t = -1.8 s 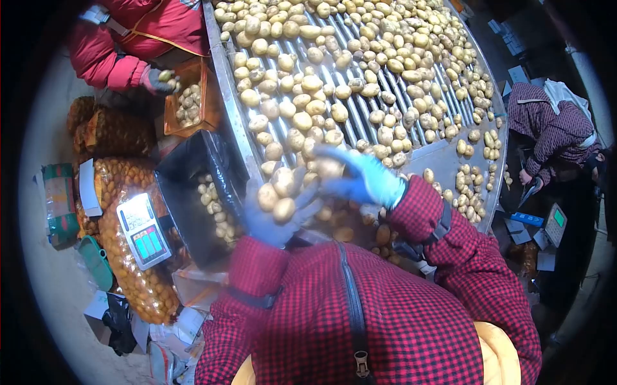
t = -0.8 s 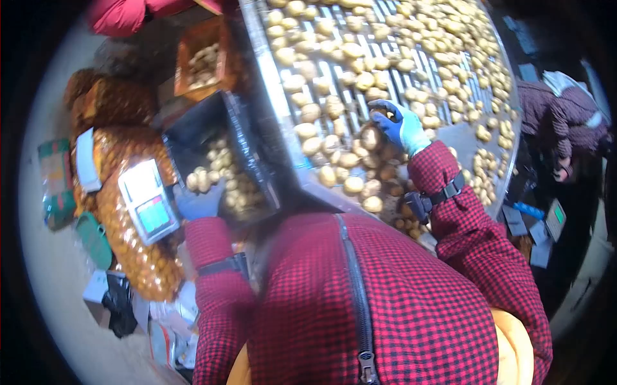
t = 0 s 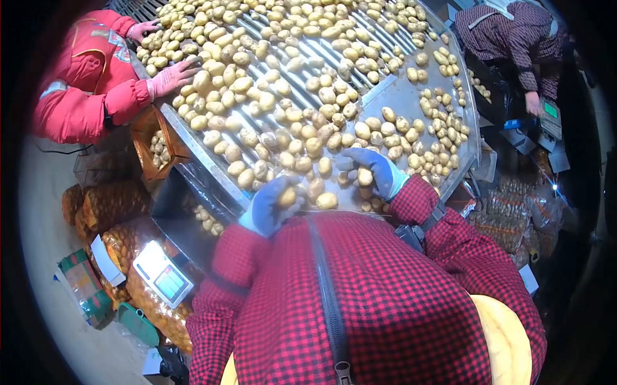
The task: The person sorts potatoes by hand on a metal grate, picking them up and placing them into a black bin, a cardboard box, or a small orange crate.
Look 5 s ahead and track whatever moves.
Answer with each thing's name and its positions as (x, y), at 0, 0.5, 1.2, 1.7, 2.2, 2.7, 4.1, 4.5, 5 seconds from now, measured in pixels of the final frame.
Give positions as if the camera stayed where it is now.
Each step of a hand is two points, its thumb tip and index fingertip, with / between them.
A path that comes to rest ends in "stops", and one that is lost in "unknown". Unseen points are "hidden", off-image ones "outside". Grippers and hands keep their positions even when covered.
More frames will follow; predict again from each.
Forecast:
oval yellow potato: (364, 176) (363, 160) hidden hidden hidden hidden hidden hidden hidden
yellow potato: (286, 197) (301, 143) hidden hidden hidden hidden hidden hidden hidden
pair of pale potatoes: hidden hidden hidden (356, 98) (496, 189) hidden hidden hidden hidden
pair of large oval potatoes: hidden hidden hidden hidden hidden hidden hidden (382, 48) (410, 97)
left hand: (289, 187)/(297, 181) (311, 155)/(290, 134) (287, 171)/(281, 165) (283, 178)/(274, 171) (280, 182)/(270, 174) (291, 181)/(281, 174) (290, 175)/(283, 172) (287, 180)/(278, 175) (317, 138)/(320, 127)
right hand: (355, 161)/(343, 154) (373, 175)/(360, 156) (346, 107)/(342, 98) (358, 106)/(347, 95) (503, 184)/(499, 179) (486, 126)/(483, 120) (336, 42)/(339, 26) (378, 24)/(371, 28) (398, 102)/(403, 87)

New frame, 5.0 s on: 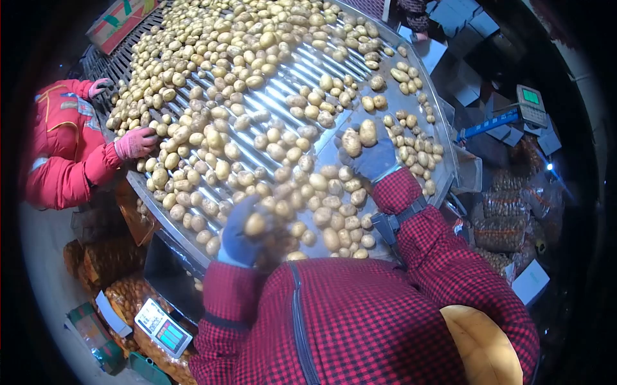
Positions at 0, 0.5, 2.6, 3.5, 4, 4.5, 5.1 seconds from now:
pair of large oval potatoes: (359, 138) (292, 176) (186, 281) hidden hidden hidden hidden
round yellow potato: (255, 224) (282, 196) (177, 279) hidden hidden hidden hidden
small handful of yellow potatoes: hidden hidden hidden (216, 112) (164, 282) hidden hidden
left hand: (255, 212)/(260, 197) (268, 166)/(296, 165) (164, 276)/(164, 271) (222, 113)/(222, 109) (148, 275)/(157, 271) (170, 173)/(159, 164) (188, 150)/(188, 142)
right hand: (346, 146)/(350, 127) (287, 192)/(290, 164) (298, 120)/(298, 109) (331, 146)/(333, 139) stops

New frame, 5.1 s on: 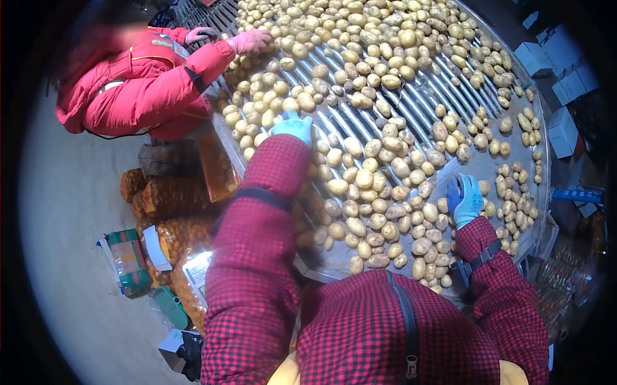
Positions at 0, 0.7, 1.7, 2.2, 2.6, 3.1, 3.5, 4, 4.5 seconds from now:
small handful of yellow potatoes: (287, 114) (220, 220) hidden hidden hidden hidden hidden hidden hidden
pair of yellow potatoes: hidden hidden (306, 97) (309, 137) (237, 246) hidden hidden hidden hidden
left hand: (305, 135)/(305, 125) (235, 222)/(220, 211) (318, 112)/(304, 91) (285, 125)/(310, 122) (210, 243)/(232, 231) (273, 228)/(260, 214) (348, 188)/(327, 155) (368, 213)/(361, 181) (409, 237)/(419, 205)
right hand: (453, 181)/(456, 177) (453, 182)/(456, 176) (454, 183)/(456, 179) (453, 182)/(456, 178) (455, 201)/(456, 193) (446, 254)/(450, 249) (438, 263)/(442, 258) (438, 253)/(439, 247) (461, 273)/(461, 264)

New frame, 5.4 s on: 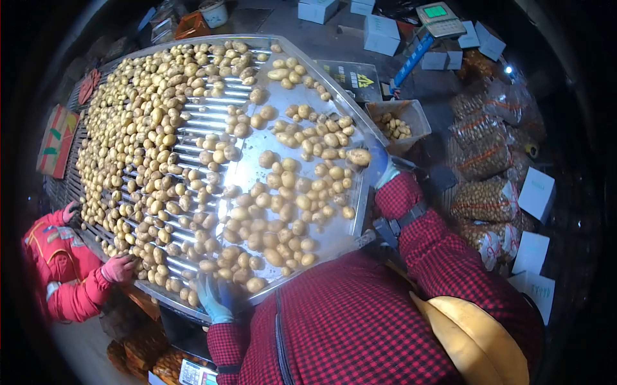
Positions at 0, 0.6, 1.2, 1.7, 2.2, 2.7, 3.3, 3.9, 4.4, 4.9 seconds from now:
dark rotten potato: hidden hidden (300, 134) (350, 131) hidden hidden hidden hidden hidden hidden
long yellow potato: hidden hidden hidden hidden hidden (292, 141) (395, 110) hidden hidden hidden
scarred brown potato: (257, 96) (257, 96) (257, 96) (257, 96) (257, 96) (257, 96) (257, 96) (257, 96) (251, 103) (316, 121)
left hand: (221, 281)/(210, 273) (228, 288)/(222, 286) stops
right hand: (358, 137)/(351, 138) (327, 110)/(322, 108) (309, 118)/(298, 120) (355, 116)/(349, 114) (291, 147)/(289, 135) (296, 147)/(294, 138) (403, 111)/(393, 115) (266, 90)/(263, 79) (253, 105)/(244, 93) (328, 109)/(314, 110)

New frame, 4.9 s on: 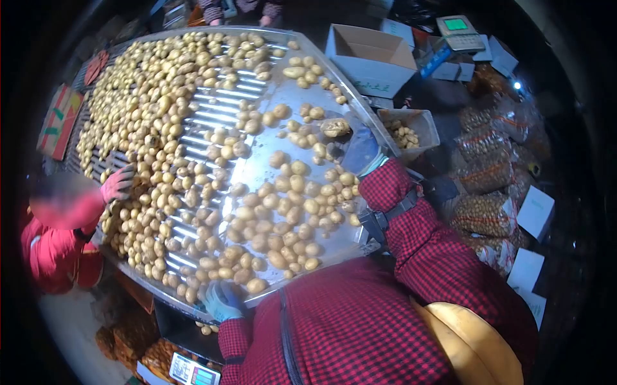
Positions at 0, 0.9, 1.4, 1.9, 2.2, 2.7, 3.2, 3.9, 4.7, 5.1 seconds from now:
oval tan potato: hidden hidden (213, 301) (222, 309) (194, 286) (182, 255) (172, 254) (179, 247) (185, 265) (179, 264)
round tan potato: hidden hidden hidden hidden hidden (175, 240) (167, 240) (171, 233) (177, 252) (168, 250)
round spotted potato: hidden hidden hidden hidden hidden hidden (173, 159) (169, 179) hidden hidden
pair of yellow potatoes: hidden hidden hidden hidden hidden hidden hidden hidden (185, 117) (177, 165)
left hand: (225, 285)/(221, 284) (214, 283)/(209, 278) (196, 288)/(210, 282) (217, 298)/(209, 280) (180, 272)/(182, 254) (161, 237)/(173, 224) (153, 238)/(167, 224) (160, 232)/(170, 217) (164, 250)/(178, 239) (154, 248)/(168, 231)
right hand: (348, 116)/(334, 116) (266, 152)/(268, 147) (256, 232)/(240, 216) (191, 212)/(179, 206) (187, 212)/(186, 205) (160, 193)/(151, 181) (167, 155)/(165, 147) (167, 195)/(166, 172) (186, 126)/(184, 110) (169, 154)/(168, 166)

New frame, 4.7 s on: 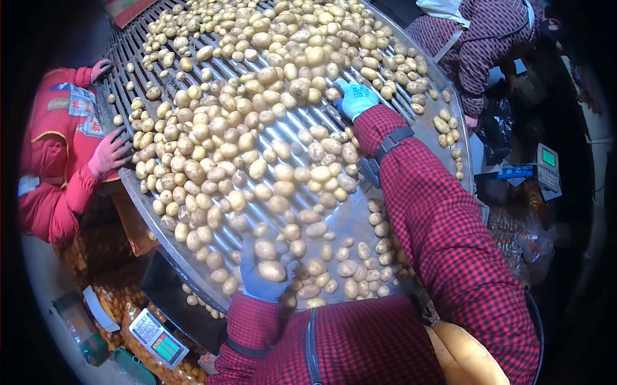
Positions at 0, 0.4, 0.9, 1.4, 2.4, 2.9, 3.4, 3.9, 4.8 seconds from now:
oval tan potato: (272, 270) (277, 274) (257, 321) (191, 338) hidden hidden hidden hidden hidden
round tan potato: (265, 249) (268, 250) (237, 310) (176, 335) hidden hidden hidden hidden hidden
pair of yellow potatoes: (335, 91) (349, 163) (265, 300) (188, 326) hidden hidden hidden hidden hidden
pair of round potatoes: hidden hidden hidden hidden hidden hidden hidden (179, 154) (253, 265)
left hand: (246, 239)/(270, 232) (246, 238)/(281, 227) (227, 313)/(241, 285) (165, 340)/(167, 322) (217, 235)/(190, 214) (292, 231)/(275, 202) (211, 188)/(209, 179) (183, 166)/(172, 152) (261, 260)/(275, 231)
right hand: (333, 102)/(336, 83) (354, 146)/(329, 150) (290, 273)/(283, 249) (294, 228)/(288, 205) (194, 194)/(184, 174) (295, 214)/(278, 201) (281, 186)/(273, 173) (231, 146)/(233, 126) (309, 219)/(295, 203)

